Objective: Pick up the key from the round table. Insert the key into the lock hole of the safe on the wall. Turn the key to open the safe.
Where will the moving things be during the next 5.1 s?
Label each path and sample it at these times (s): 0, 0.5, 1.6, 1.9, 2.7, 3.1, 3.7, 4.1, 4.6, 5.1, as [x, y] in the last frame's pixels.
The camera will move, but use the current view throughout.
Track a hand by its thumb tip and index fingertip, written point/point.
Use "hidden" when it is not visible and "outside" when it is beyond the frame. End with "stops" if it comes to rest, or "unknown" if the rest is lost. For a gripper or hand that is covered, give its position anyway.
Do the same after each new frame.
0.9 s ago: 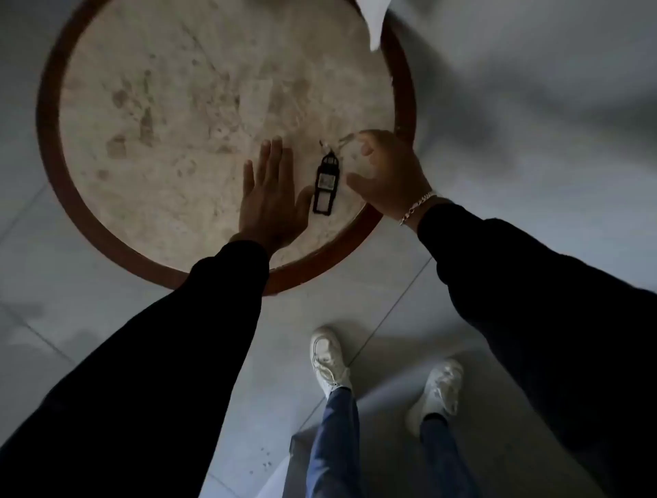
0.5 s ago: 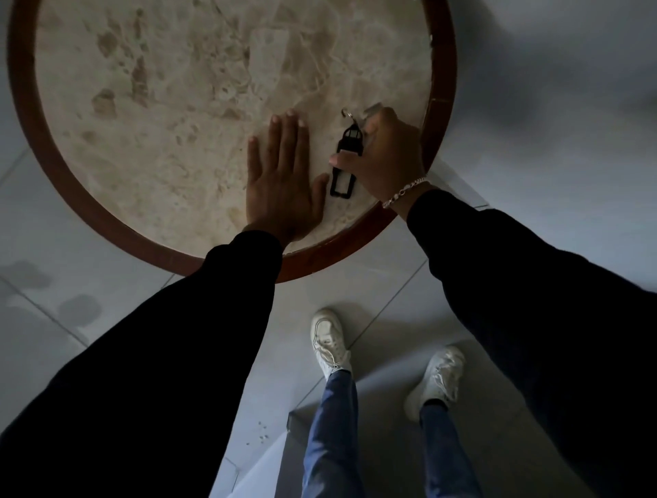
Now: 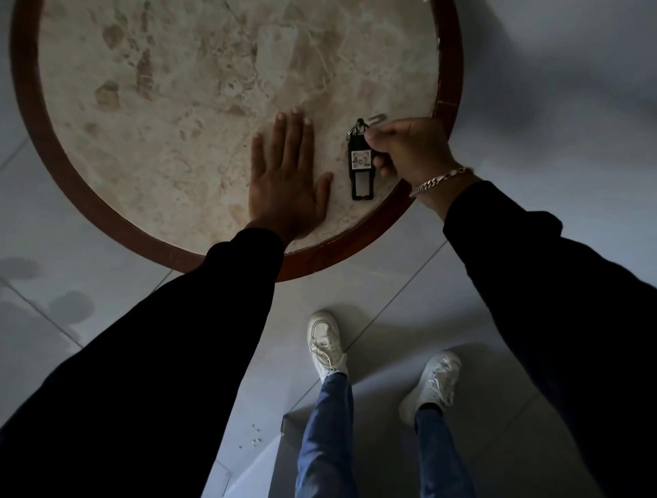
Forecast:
silver key with black tag: [360, 159] [418, 150] hidden hidden hidden hidden hidden hidden hidden hidden
left hand: [328, 171]/[301, 121] [351, 158]/[330, 107] unknown
right hand: [368, 134]/[365, 140] [425, 116]/[424, 122] unknown

